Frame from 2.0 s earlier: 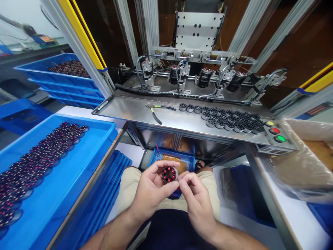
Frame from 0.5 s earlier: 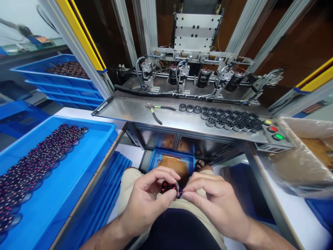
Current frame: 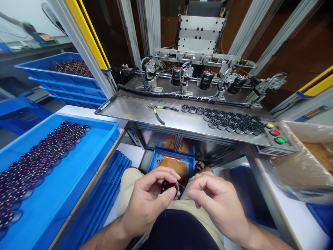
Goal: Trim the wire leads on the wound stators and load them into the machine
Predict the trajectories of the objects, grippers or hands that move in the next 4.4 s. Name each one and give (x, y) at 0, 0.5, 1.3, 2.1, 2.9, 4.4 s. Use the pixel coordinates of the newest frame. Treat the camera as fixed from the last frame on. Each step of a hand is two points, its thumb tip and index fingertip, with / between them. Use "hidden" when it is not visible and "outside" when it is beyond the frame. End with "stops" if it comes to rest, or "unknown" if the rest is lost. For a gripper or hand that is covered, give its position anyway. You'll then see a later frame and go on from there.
wound stator with red wire: (170, 187) (169, 188) (174, 200) (167, 192) (180, 195) (188, 199)
left hand: (175, 191)/(177, 185) (174, 191)/(176, 185) (184, 210)/(185, 200) (172, 197)/(169, 183) (151, 213)/(158, 193) (178, 181)/(194, 194)
right hand: (186, 189)/(192, 200) (185, 209)/(190, 213) (184, 216)/(181, 213) (181, 197)/(176, 199) (198, 189)/(194, 198) (202, 199)/(197, 205)

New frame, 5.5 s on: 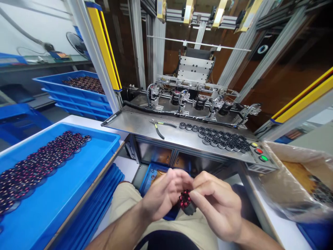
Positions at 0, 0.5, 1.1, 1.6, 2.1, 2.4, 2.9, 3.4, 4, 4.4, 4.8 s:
wound stator with red wire: (187, 201) (186, 190) (187, 192) (180, 182) (186, 185) (197, 202) (190, 190) (181, 193) (177, 199) (160, 194) (162, 183)
left hand: (173, 173)/(184, 182) (166, 177)/(175, 165) (188, 205)/(189, 179) (183, 196)/(173, 170) (186, 201)/(176, 167) (188, 227)/(185, 173) (195, 205)/(193, 178) (184, 205)/(184, 182) (185, 218)/(178, 189) (162, 202)/(162, 183) (167, 192)/(162, 174)
right hand: (195, 192)/(193, 204) (196, 183)/(195, 192) (199, 184)/(197, 192) (189, 195)/(191, 211) (205, 205)/(180, 201) (206, 223)/(187, 196) (204, 204)/(215, 194) (194, 182)/(196, 192) (181, 209)/(187, 210) (171, 197)/(181, 203) (175, 202)/(173, 192)

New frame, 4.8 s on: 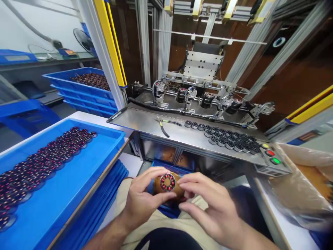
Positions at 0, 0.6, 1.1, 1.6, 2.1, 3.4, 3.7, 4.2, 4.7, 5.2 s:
wound stator with red wire: (168, 183) (170, 187) (175, 195) (176, 196) (176, 193) (186, 200) (185, 199) (187, 189) (190, 189) (195, 205)
left hand: (173, 192)/(167, 173) (176, 200)/(171, 176) (176, 209)/(177, 180) (181, 213)/(179, 185) (181, 204)/(179, 179) (197, 213)/(183, 187) (195, 217)/(180, 191) (181, 195)/(187, 182) (181, 208)/(183, 199) (188, 210)/(196, 200)
right hand: (183, 204)/(180, 195) (186, 198)/(183, 204) (196, 200)/(186, 203) (192, 210)/(191, 215) (199, 213)/(197, 194) (205, 208)/(201, 207) (201, 199)/(195, 205) (200, 188)/(197, 197) (204, 188)/(201, 197) (217, 209)/(208, 210)

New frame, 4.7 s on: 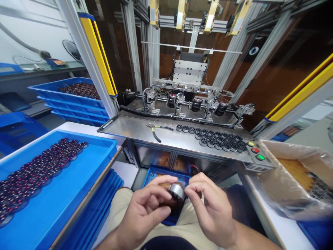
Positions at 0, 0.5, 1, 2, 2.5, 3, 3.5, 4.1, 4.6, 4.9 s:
wound stator with red wire: (177, 192) (182, 207) (182, 196) (185, 211) (186, 206) (185, 200) (190, 205) (186, 199) (177, 188) (181, 186)
left hand: (170, 211)/(170, 202) (174, 212)/(185, 202) (168, 221)/(162, 212) (172, 240)/(185, 201) (156, 216)/(163, 200) (177, 219)/(177, 203) (182, 204)/(193, 206) (191, 216)/(186, 194) (177, 198)/(168, 177) (180, 192)/(176, 177)
right hand: (191, 190)/(187, 198) (199, 208)/(193, 210) (196, 196)/(193, 204) (202, 210)/(196, 214) (199, 200)/(196, 208) (202, 199)/(198, 205) (204, 211)/(198, 212) (201, 205)/(196, 205) (190, 204)/(187, 205) (188, 206)/(184, 207)

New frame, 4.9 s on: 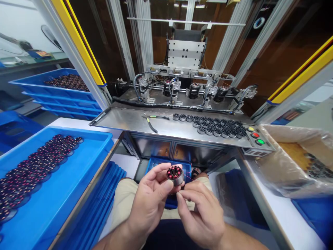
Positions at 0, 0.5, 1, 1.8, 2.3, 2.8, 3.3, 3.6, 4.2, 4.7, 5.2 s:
wound stator with red wire: (175, 175) (171, 177) (151, 191) (153, 191) (153, 190) (150, 198) (164, 202) (166, 201) (158, 196) (162, 186) (168, 200)
left hand: (173, 181)/(170, 166) (176, 188)/(171, 165) (158, 207)/(150, 171) (158, 202)/(143, 171) (157, 206)/(147, 162) (156, 215)/(142, 164) (168, 224)/(163, 165) (169, 221)/(164, 164) (169, 207)/(135, 171) (150, 213)/(162, 180) (157, 203)/(171, 194)
right hand: (182, 194)/(179, 195) (199, 206)/(195, 188) unknown

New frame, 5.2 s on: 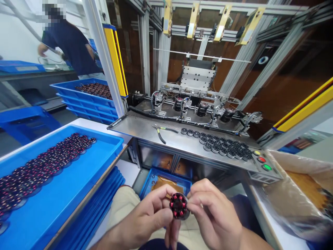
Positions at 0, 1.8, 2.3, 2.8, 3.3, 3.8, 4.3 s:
wound stator with red wire: (180, 206) (171, 205) (164, 207) (166, 197) (181, 189) (189, 201) (185, 186)
left hand: (170, 207)/(181, 203) (157, 203)/(174, 200) (144, 224)/(154, 189) (152, 232)/(154, 192) (175, 199)/(179, 190) (180, 189)/(190, 199) (181, 204)/(174, 176)

